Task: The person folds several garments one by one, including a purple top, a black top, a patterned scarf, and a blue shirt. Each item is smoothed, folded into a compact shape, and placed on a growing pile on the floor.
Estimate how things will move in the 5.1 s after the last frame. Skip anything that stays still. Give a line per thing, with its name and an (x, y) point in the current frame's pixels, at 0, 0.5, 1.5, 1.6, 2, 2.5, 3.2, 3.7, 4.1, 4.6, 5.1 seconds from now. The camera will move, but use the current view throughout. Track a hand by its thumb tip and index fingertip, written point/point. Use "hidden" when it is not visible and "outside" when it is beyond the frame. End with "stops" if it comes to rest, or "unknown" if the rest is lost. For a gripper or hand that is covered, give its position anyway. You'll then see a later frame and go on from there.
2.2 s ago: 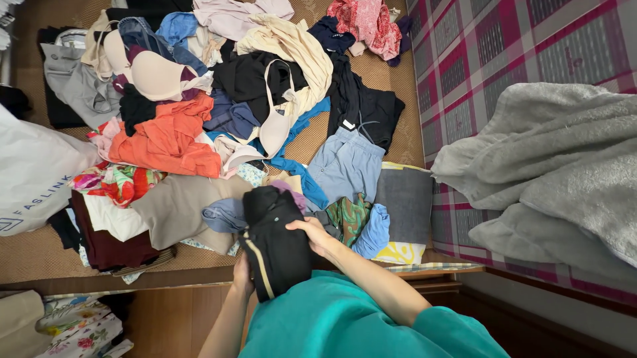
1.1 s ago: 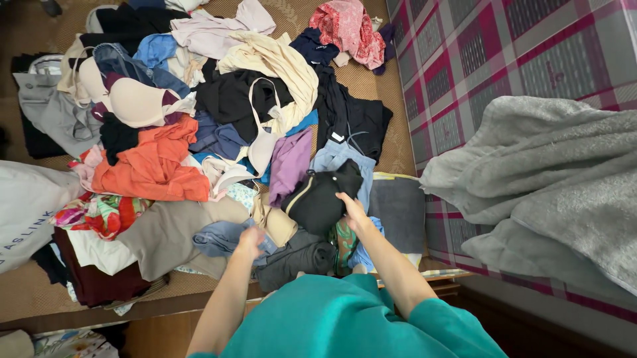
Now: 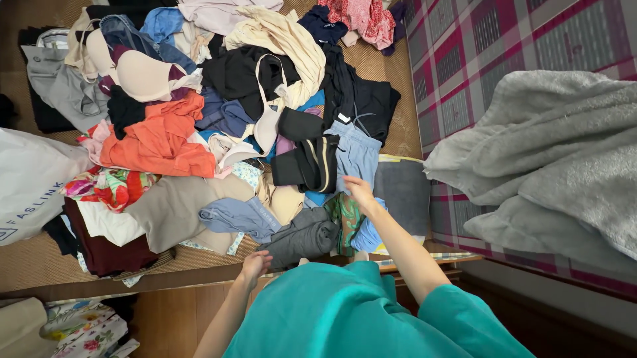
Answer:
light blue folded garment: (366, 232) (372, 228) (362, 173) (369, 179) stops
green and brown patterned garment: (347, 219) (347, 219) (347, 219) (347, 219) (347, 219) (346, 226) (330, 227) (319, 232) (323, 215) (315, 203) (311, 210)
left hand: (268, 251)/(275, 242) (267, 257)/(273, 248) (263, 265)/(269, 255) (260, 266)/(267, 256) (255, 271)/(263, 262) (260, 271)/(268, 262) (292, 223)/(302, 224) (299, 215)/(301, 209) (302, 206)/(306, 195) (274, 188)/(279, 178) (279, 190)/(290, 179)
right hand: (342, 178)/(337, 171) (363, 210)/(400, 203) (350, 200)/(350, 171) (341, 211)/(345, 184) (345, 232)/(352, 203) (342, 240)/(341, 233) (354, 199)/(346, 196) (329, 218)/(331, 190) (329, 206)/(322, 196) (339, 202)/(337, 190) (323, 203)/(327, 162)

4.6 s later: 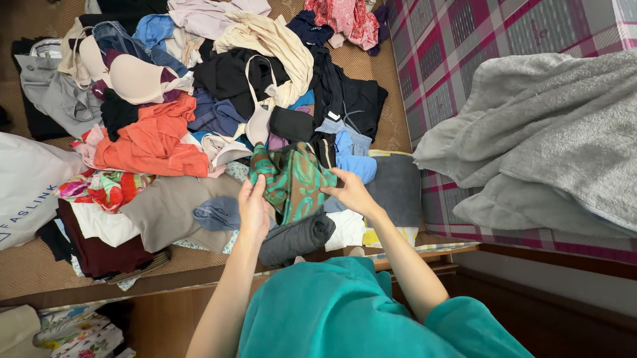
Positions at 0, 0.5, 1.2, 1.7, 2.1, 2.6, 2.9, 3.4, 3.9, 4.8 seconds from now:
green and brown patterned garment: (296, 182) (287, 179) (297, 178) (318, 179) (312, 156) (316, 141) (301, 179) (318, 182) (337, 233) (294, 183)
left hand: (260, 177)/(265, 168) (263, 174)/(274, 165) (285, 181)/(276, 164) (285, 185)/(275, 181) (244, 175)/(242, 157) (191, 174)/(197, 156) (237, 195)/(244, 171) (289, 225)/(310, 185) (317, 290)/(319, 274) (165, 188)/(169, 174)
right hand: (324, 189)/(323, 179) (307, 188)/(309, 149) (317, 148)/(304, 150) (341, 129)/(327, 132) (402, 97)/(389, 100) (450, 88)/(434, 93) (348, 143)/(350, 142) (298, 226)/(317, 226) (376, 259)/(364, 253) (397, 146)/(389, 151)

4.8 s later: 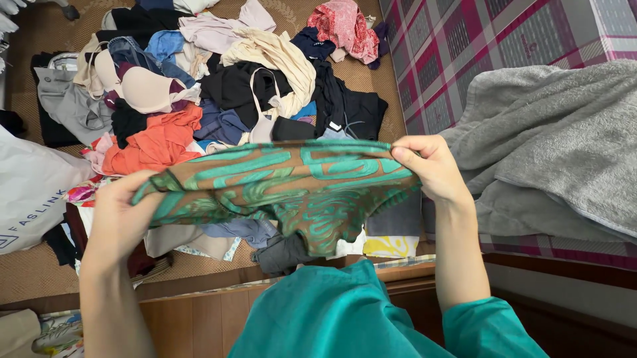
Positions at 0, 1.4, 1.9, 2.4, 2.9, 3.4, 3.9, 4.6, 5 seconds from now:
green and brown patterned garment: (294, 187) (304, 186) (284, 185) (296, 222) (262, 210) (244, 212) (324, 239) (299, 168) (314, 173)
left hand: (170, 192)/(175, 179) (170, 214)/(171, 211) (115, 203)/(129, 201) (171, 276)/(164, 268) (64, 243)/(51, 225) (8, 244)/(15, 223) (271, 197)/(277, 195) (333, 185)/(296, 157) (289, 168)/(288, 150)
right hand: (392, 152)/(385, 157) (399, 123)/(396, 133) (411, 143)/(406, 129) (432, 160)/(422, 157) (451, 201)/(442, 203) (480, 193)/(481, 216) (302, 195)/(290, 189) (282, 161)/(282, 148) (314, 131)/(315, 113)

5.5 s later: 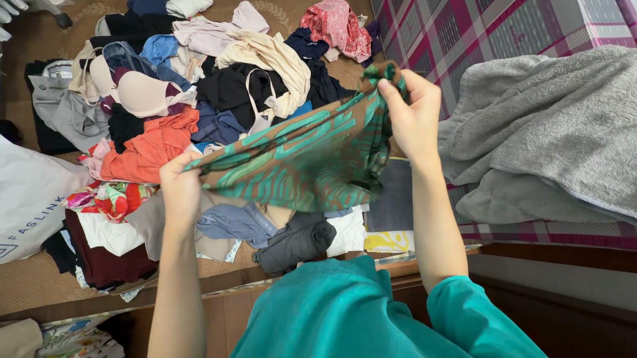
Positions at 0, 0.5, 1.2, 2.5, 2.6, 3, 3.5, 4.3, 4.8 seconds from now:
green and brown patterned garment: (309, 154) (306, 231) (272, 188) (296, 189) (290, 177) (299, 185) (249, 184) (208, 187) (207, 190)
left hand: (201, 170)/(212, 159) (272, 191)/(287, 180) (233, 170)/(257, 167) (280, 207)/(256, 139) (289, 202)/(275, 161) (242, 192)/(236, 169) (220, 162)/(232, 153) (18, 178)/(45, 166) (21, 188)/(44, 173)
right hand: (380, 82)/(376, 79) (280, 205)/(265, 204) (297, 220)/(285, 210) (285, 161)/(268, 161) (278, 166)/(261, 166) (282, 158)/(263, 155) (262, 204)/(262, 190) (357, 165)/(343, 154) (371, 152)/(356, 151)

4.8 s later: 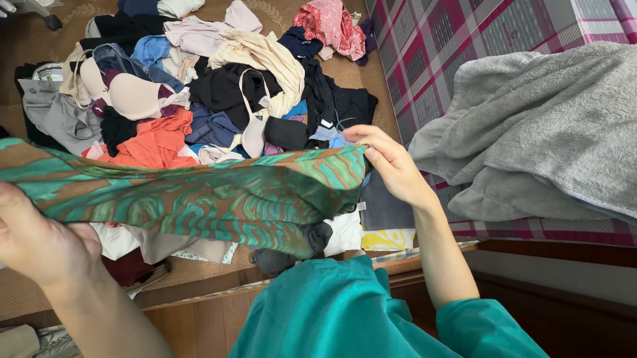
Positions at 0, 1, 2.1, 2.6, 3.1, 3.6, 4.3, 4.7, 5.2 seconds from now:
green and brown patterned garment: (204, 194) (244, 210) (299, 181) (321, 159) (315, 201) (291, 205) (323, 204) (317, 208) (299, 197)
left hand: (14, 196)/(38, 181) (48, 225)/(64, 222) (268, 146)/(266, 126) (321, 182)/(317, 160) (307, 215)/(320, 197) (277, 191)/(289, 176) (314, 226)/(310, 146) (297, 207)/(308, 173) (281, 204)/(286, 166)
right hand: (368, 152)/(353, 151) (391, 198)/(410, 195) (293, 142)/(284, 131) (325, 126)/(313, 116) (299, 138)/(293, 113) (302, 205)/(287, 196) (310, 185)/(302, 189) (304, 170)/(305, 167) (315, 181)/(274, 152)

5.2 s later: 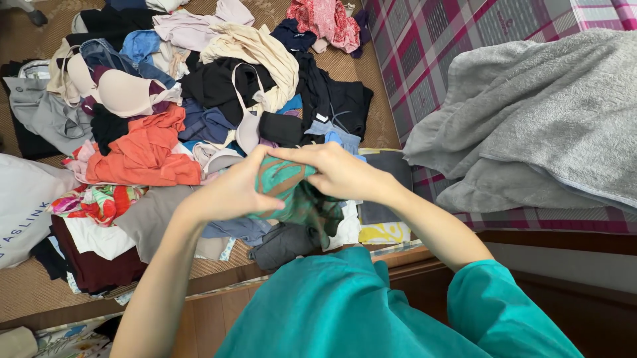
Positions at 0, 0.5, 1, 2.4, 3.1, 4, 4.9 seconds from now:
green and brown patterned garment: (296, 194) (306, 190) (284, 201) (302, 157) (270, 157) (264, 185) (262, 213)
left hand: (278, 201)/(281, 163) (274, 199)/(274, 134) (278, 182)/(287, 172) (249, 149)/(227, 127) (232, 175)/(242, 149) (219, 184)/(232, 162) (231, 202)/(243, 194)
right hand: (311, 178)/(268, 148) (306, 176)/(304, 183) (302, 183)/(282, 138) (314, 127)/(294, 140) (260, 196)/(274, 158) (262, 212)/(271, 174) (265, 226)/(267, 197)

